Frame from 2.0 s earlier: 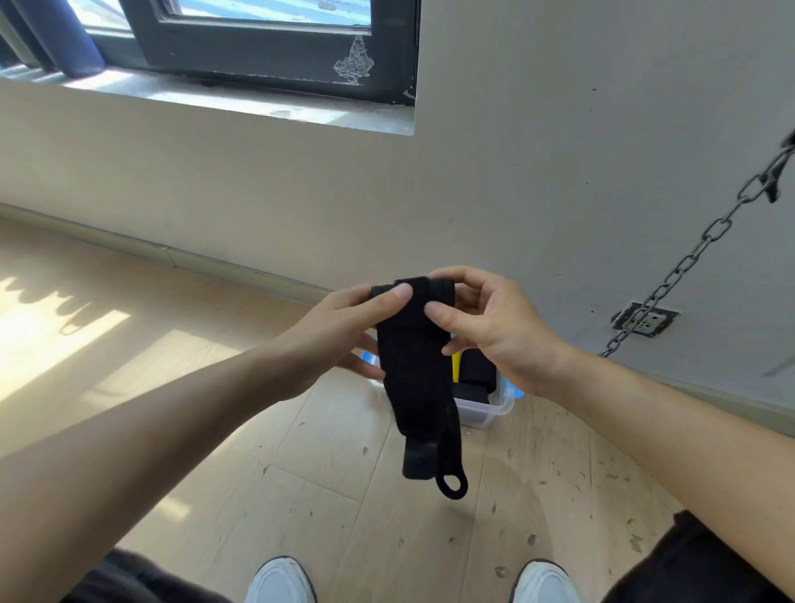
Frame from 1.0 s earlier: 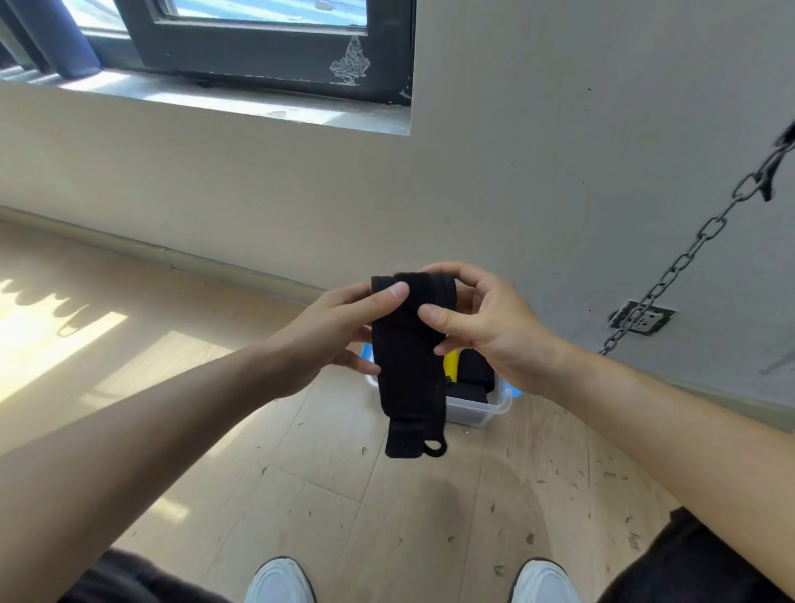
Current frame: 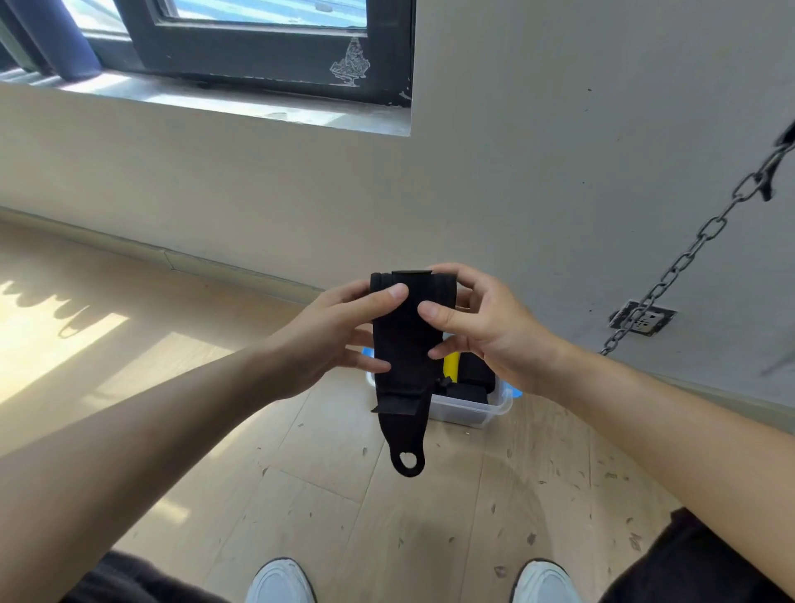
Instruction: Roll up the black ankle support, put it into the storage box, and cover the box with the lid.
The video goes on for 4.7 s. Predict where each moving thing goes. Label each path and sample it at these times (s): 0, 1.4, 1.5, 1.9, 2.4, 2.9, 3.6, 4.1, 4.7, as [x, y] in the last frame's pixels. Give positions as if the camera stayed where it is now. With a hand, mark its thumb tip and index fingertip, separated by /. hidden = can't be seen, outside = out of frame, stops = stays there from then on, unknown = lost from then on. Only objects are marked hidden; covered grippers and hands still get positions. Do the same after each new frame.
left hand: [403, 290]/[420, 291] [400, 311]/[406, 300] [399, 311]/[405, 296] [402, 317]/[406, 280] [411, 316]/[421, 302] [409, 317]/[413, 284] [404, 295]/[410, 292] [404, 331]/[405, 276] [400, 303]/[402, 284]
right hand: [422, 308]/[416, 283] [416, 335]/[411, 285] [415, 332]/[409, 286] [422, 301]/[404, 298] [418, 321]/[409, 291] [427, 278]/[399, 303] [419, 320]/[409, 279] [426, 292]/[406, 286] [418, 312]/[407, 282]

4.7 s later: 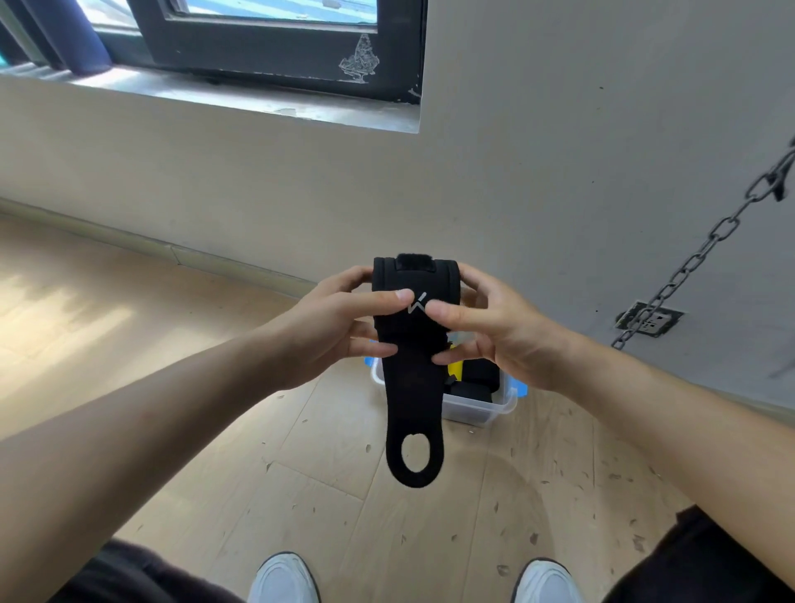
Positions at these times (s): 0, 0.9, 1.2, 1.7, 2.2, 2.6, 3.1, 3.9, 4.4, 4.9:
black ankle support: [416, 321] [418, 308] [419, 299] [421, 293] [420, 292] [435, 300] [472, 343] [464, 349] [466, 355] [466, 355]
left hand: [409, 299]/[411, 281] [411, 288]/[406, 274] [408, 315]/[400, 257] [405, 276]/[412, 279] [406, 312]/[401, 267] [429, 302]/[407, 297] [449, 370]/[443, 352] [425, 392]/[425, 390] stops
right hand: [428, 309]/[416, 279] [430, 316]/[420, 271] [440, 273]/[411, 285] [435, 304]/[425, 267] [438, 288]/[419, 279] [457, 293]/[459, 286] [467, 352]/[479, 316] [467, 359]/[472, 335] [493, 320]/[498, 296] [488, 312]/[490, 308]

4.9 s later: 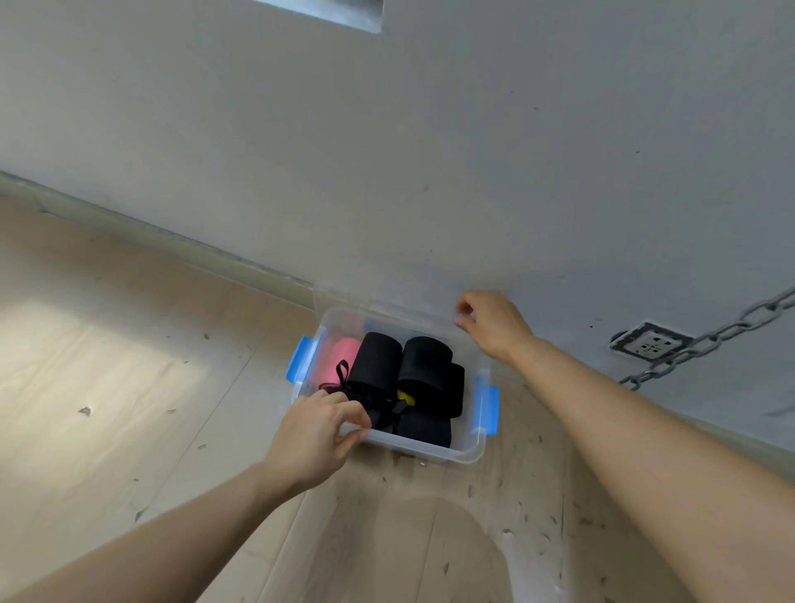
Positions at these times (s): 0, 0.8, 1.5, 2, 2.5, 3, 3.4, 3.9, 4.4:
clear lid with blue handle: [395, 302] [403, 356] [391, 392] [399, 390] [399, 387] [399, 389] [398, 390] [400, 391] [392, 390]
left hand: [368, 427]/[369, 424] [378, 395]/[372, 366] [364, 447]/[366, 417] [384, 447]/[388, 380] [438, 455]/[430, 366] [435, 460]/[426, 373] [435, 459]/[426, 371] [384, 422]/[380, 375] [307, 383]/[280, 370]
right hand: [458, 318]/[460, 313] [465, 413]/[459, 397] [472, 408]/[500, 398] [470, 424]/[482, 400] [471, 420]/[484, 399] [474, 408]/[485, 400] [476, 411]/[476, 412] [398, 418]/[407, 362] [360, 438]/[363, 385]

